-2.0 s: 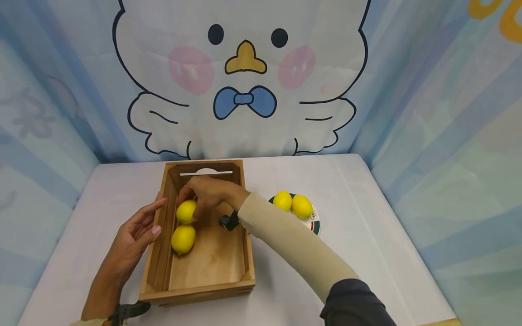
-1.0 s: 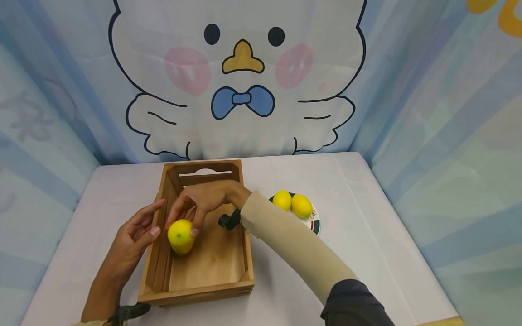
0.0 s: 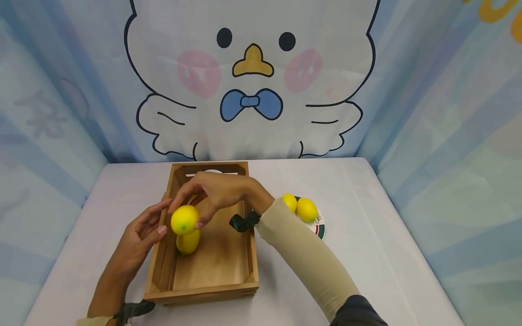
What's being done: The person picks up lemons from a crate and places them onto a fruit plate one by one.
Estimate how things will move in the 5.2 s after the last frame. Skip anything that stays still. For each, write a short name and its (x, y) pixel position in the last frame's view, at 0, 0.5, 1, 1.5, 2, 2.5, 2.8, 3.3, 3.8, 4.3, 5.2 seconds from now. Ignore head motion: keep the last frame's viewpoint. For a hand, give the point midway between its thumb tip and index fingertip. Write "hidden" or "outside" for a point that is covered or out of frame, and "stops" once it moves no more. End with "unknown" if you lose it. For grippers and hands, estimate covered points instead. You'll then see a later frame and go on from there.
yellow lemon: (185, 220) (198, 210) (223, 203) (251, 198) (275, 200) (288, 211) (293, 217) (298, 225) (297, 231) stops
right hand: (185, 220) (201, 211) (226, 205) (255, 199) (278, 201) (290, 211) (294, 217) (300, 224) (299, 231) (298, 235) (305, 233)

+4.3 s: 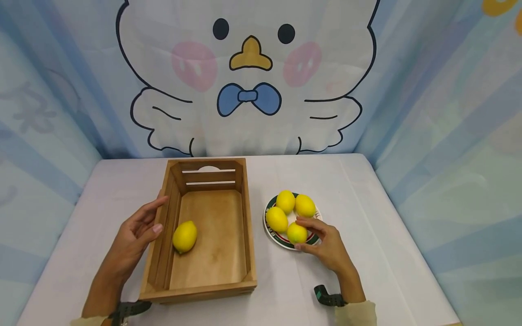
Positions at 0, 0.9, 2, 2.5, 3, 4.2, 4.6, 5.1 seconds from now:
right hand: (297, 233) (304, 230) (298, 223) (299, 221) (293, 213) (280, 195) (273, 189) (261, 175)

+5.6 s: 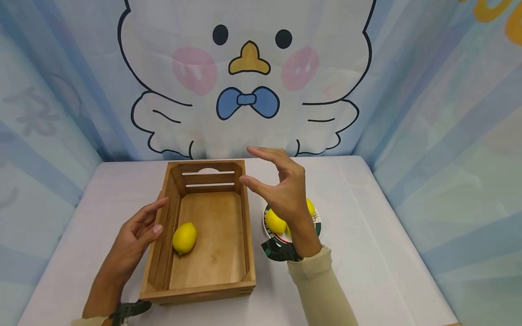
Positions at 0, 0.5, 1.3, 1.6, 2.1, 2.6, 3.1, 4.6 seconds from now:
right hand: (248, 165) (239, 156) (211, 155) (198, 157) (181, 166) (174, 178) (176, 193) (179, 226)

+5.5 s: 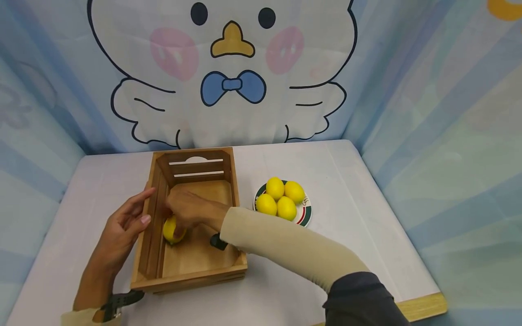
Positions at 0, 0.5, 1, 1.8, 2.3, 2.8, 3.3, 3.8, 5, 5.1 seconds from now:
yellow lemon: (174, 230) (177, 234) (179, 237) (176, 247) (169, 248) (163, 253) (154, 246) (144, 226) (212, 192) (221, 189)
right hand: (175, 226) (177, 229) (181, 236) (178, 248) (169, 249) (162, 249) (157, 236) (151, 217) (219, 189) (226, 187)

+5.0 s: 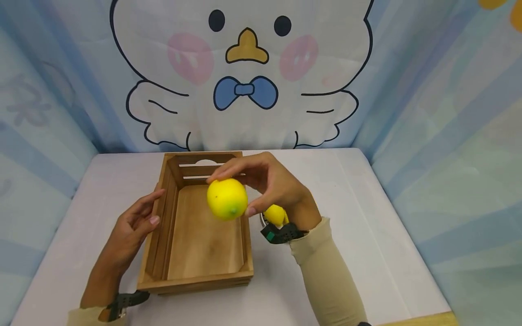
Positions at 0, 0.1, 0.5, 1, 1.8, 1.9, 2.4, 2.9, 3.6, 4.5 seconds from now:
yellow lemon: (227, 198) (236, 195) (252, 193) (270, 189) (283, 194) (284, 196) (285, 198) (286, 198) (291, 202) (295, 208)
right hand: (233, 195) (240, 194) (257, 192) (274, 189) (284, 193) (285, 194) (286, 198) (286, 199) (284, 199) (294, 194)

